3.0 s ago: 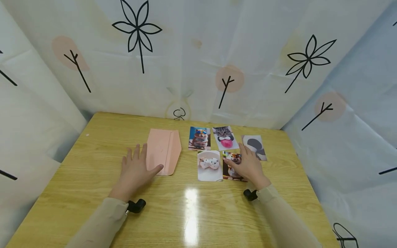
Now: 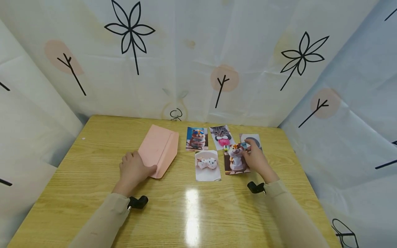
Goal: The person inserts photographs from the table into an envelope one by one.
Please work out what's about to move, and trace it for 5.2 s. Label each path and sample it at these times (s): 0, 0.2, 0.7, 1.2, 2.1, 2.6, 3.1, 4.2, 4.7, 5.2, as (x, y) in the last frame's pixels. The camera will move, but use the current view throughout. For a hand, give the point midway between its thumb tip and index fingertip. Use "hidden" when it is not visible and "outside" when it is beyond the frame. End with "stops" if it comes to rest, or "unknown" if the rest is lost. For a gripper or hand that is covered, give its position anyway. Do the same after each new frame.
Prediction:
pink envelope: (158, 151) (160, 147) (167, 148) (173, 148) (174, 148) (171, 148) (170, 147) (173, 148) (174, 150) (170, 149)
colorful hamster photo with dark background: (237, 159) (236, 154) (227, 144) (216, 142) (212, 138) (200, 143) (191, 146) (185, 150) (182, 151) (176, 150)
left hand: (145, 161) (146, 158) (153, 159) (159, 159) (160, 159) (159, 160) (160, 160) (163, 162) (163, 163) (158, 163)
right hand: (244, 145) (244, 141) (238, 134) (228, 134) (224, 132) (210, 135) (198, 138) (188, 141) (183, 142) (195, 139)

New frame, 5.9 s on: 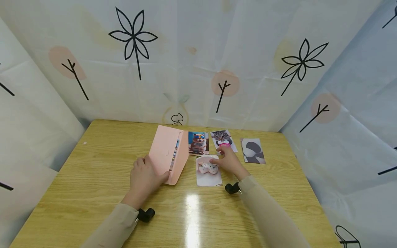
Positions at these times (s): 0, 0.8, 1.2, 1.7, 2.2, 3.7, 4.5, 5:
white kittens photo: (208, 170) (208, 170) (208, 171) (209, 172) (210, 170) (204, 144) (194, 151) (189, 159)
right hand: (212, 156) (212, 160) (213, 160) (215, 160) (218, 155) (221, 137) (208, 141) (199, 146)

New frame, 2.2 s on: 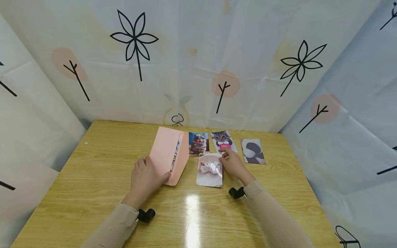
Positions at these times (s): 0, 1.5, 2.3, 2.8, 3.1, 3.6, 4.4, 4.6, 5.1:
white kittens photo: (210, 169) (204, 143) (195, 150) (189, 158) (186, 159) (184, 157) (181, 158) (180, 159) (177, 158)
right hand: (218, 155) (221, 137) (208, 141) (199, 146) (195, 145) (190, 149) (186, 151) (184, 152) (178, 155)

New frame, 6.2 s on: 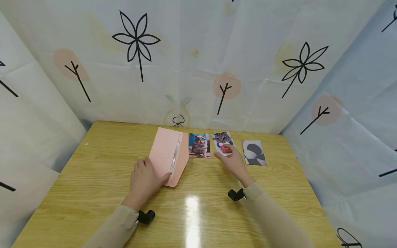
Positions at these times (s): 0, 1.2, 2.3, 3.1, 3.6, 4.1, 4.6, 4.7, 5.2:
gray and white shapes photo: (254, 153) (254, 153) (253, 152) (253, 153) (254, 155) (253, 156) (252, 150) (252, 149) (238, 144)
right hand: (218, 149) (250, 148) (257, 155) (257, 156) (258, 158) (263, 157) (261, 153) (261, 152) (245, 148)

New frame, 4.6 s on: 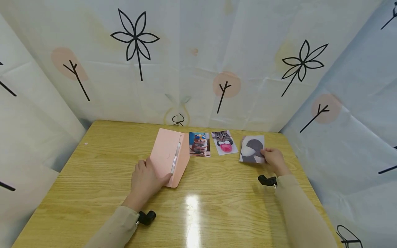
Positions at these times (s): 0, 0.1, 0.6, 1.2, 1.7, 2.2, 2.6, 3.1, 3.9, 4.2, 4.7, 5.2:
gray and white shapes photo: (252, 149) (252, 148) (238, 143) (217, 141) (195, 143) (190, 147) (189, 150) (185, 156) (182, 155) (182, 156) stops
right hand: (261, 152) (261, 151) (245, 147) (225, 145) (204, 147) (199, 150) (198, 153) (192, 158) (189, 152) (187, 153) (182, 156) (179, 156)

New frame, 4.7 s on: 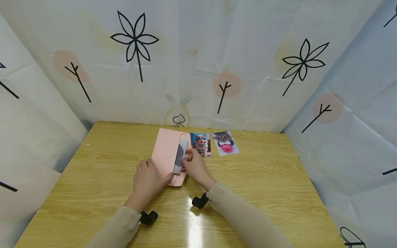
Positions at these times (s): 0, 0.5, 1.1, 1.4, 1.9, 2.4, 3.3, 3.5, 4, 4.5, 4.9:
right hand: (182, 156) (179, 157) (178, 158) (178, 157) (196, 146) (210, 144) (225, 141) (227, 141) (227, 144) (228, 146) (228, 150)

